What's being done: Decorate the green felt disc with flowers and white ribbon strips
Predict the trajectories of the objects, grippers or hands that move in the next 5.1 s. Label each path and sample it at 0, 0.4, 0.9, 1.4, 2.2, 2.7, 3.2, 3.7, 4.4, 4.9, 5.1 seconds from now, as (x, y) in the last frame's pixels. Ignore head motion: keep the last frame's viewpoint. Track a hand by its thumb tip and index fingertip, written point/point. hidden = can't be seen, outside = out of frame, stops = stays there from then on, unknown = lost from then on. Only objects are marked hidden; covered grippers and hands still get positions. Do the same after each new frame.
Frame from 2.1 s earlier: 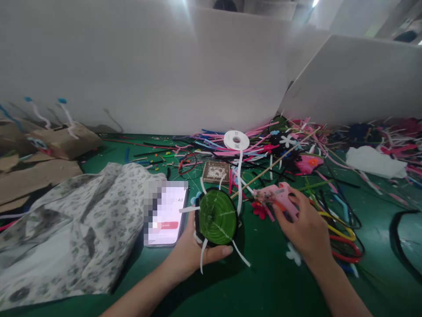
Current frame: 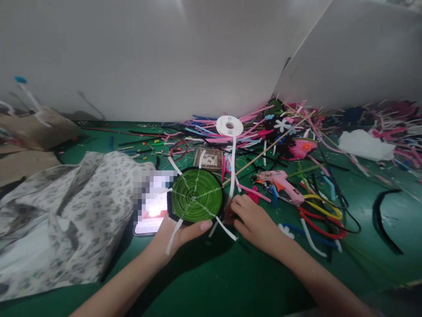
green felt disc with flowers and ribbons: (196, 195) (207, 206) (210, 211) (210, 214) (211, 217) (212, 218) (212, 220) (213, 221) (213, 223) (218, 226) (226, 241)
short white ribbon strip: (230, 217) (242, 199) (247, 205) (244, 206) (246, 209) (249, 207) (250, 207) (251, 209) (252, 210) (250, 222) (258, 245)
left hand: (210, 218)/(210, 199) (218, 237)/(217, 205) (220, 244)/(222, 208) (220, 251)/(223, 221) (221, 254)/(226, 215) (221, 257)/(227, 217) (222, 260)/(227, 223) (222, 264)/(227, 222) (223, 263)/(228, 222) (222, 271)/(222, 212) (222, 295)/(225, 215)
right hand: (236, 218)/(230, 219) (243, 196)/(244, 200) (245, 204)/(254, 195) (245, 204)/(253, 196) (243, 207)/(251, 196) (243, 208)/(249, 198) (242, 209)/(249, 197) (243, 211)/(249, 196) (243, 211)/(248, 197) (244, 204)/(246, 186) (238, 208)/(235, 200)

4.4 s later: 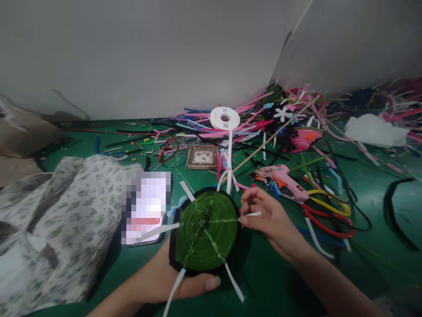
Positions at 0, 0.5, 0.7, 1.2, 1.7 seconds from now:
green felt disc with flowers and ribbons: (207, 232) (213, 236) (221, 255) (218, 247) (226, 236)
short white ribbon strip: (250, 216) (249, 230) (257, 258) (260, 254) hidden
left hand: (217, 282)/(224, 230) (217, 292)/(218, 217) outside/(221, 221) (215, 308)/(215, 214) (195, 243)/(240, 223)
right hand: (239, 218)/(245, 201) (240, 210)/(243, 188) (234, 215)/(230, 206) (270, 202)/(260, 209) (212, 299)/(218, 247)

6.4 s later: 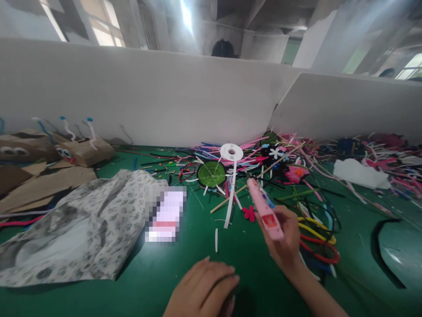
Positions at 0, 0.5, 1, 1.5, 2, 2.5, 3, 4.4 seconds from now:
pink hot glue gun: (265, 210) (236, 211) (230, 221) (247, 215) (292, 204) (279, 211) (241, 224) (233, 225)
short pink strip: hidden hidden hidden (228, 250) (228, 250) (231, 249) (225, 239) hidden
right hand: (260, 220)/(271, 210) (233, 240)/(238, 218) (231, 247)/(233, 224) (242, 236)/(245, 220) (280, 211)/(284, 209) (281, 227)/(277, 220) (241, 243)/(236, 233) (253, 246)/(248, 227)

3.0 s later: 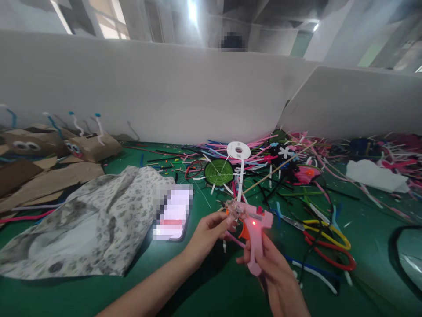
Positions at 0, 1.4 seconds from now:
left hand: (234, 218)/(236, 221) (259, 259)/(259, 239)
right hand: (254, 245)/(247, 234) (266, 249)/(263, 230)

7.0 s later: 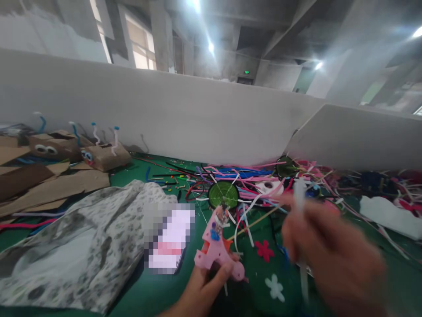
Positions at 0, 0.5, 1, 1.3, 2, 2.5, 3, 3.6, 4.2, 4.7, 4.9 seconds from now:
green felt disc with flowers and ribbons: (224, 195) (224, 195) (224, 195) (224, 195) (224, 195) (224, 195) (224, 195) (227, 197) (225, 189) (253, 241) (262, 261)
pink hot glue gun: (218, 248) (254, 267) (263, 275) (279, 292) (278, 271) (275, 251) (311, 275) (315, 250) (305, 234) (348, 261) (322, 294)
left hand: (232, 261)/(235, 260) (266, 300)/(259, 297) (268, 305)/(254, 303) (270, 304)/(255, 316) (278, 292)/(263, 304) (275, 277)/(265, 290) (306, 298)/(294, 302) (227, 200)/(219, 195) (224, 178)/(218, 180) (248, 223)/(238, 225) (253, 245)/(243, 249)

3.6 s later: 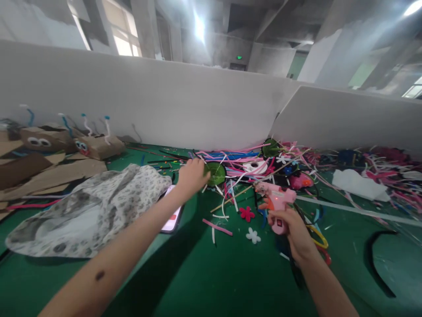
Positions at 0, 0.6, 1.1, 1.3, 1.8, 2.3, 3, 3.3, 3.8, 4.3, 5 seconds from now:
green felt disc with flowers and ribbons: (214, 174) (213, 169) (236, 206) (242, 220) (245, 221) (248, 224) (247, 223) (246, 223) (244, 220) (247, 220) hidden
pink hot glue gun: (277, 202) (270, 191) (298, 205) (281, 232) (267, 226) (272, 230) (266, 221) (264, 221) (263, 220) (265, 218) hidden
long translucent glue stick: (349, 210) (341, 207) (372, 225) (371, 248) (361, 234) (361, 242) (355, 199) (355, 192) (345, 183) (321, 180) hidden
left hand: (212, 174)/(206, 172) (211, 158)/(205, 160) (229, 190)/(221, 193) (233, 207)/(226, 211) (235, 210)/(227, 215) (237, 213)/(230, 215) (237, 213)/(229, 215) (236, 214)/(228, 215) (234, 213)/(225, 213) (236, 215)/(227, 213) (234, 184)/(236, 191)
right hand: (270, 210)/(271, 215) (263, 202)/(259, 194) (276, 215)/(279, 210) (274, 241)/(269, 230) (264, 236)/(257, 229) (268, 241)/(258, 227) (266, 234)/(277, 246) (262, 233)/(272, 245) (264, 240)/(272, 242) (264, 237)/(267, 229) unknown

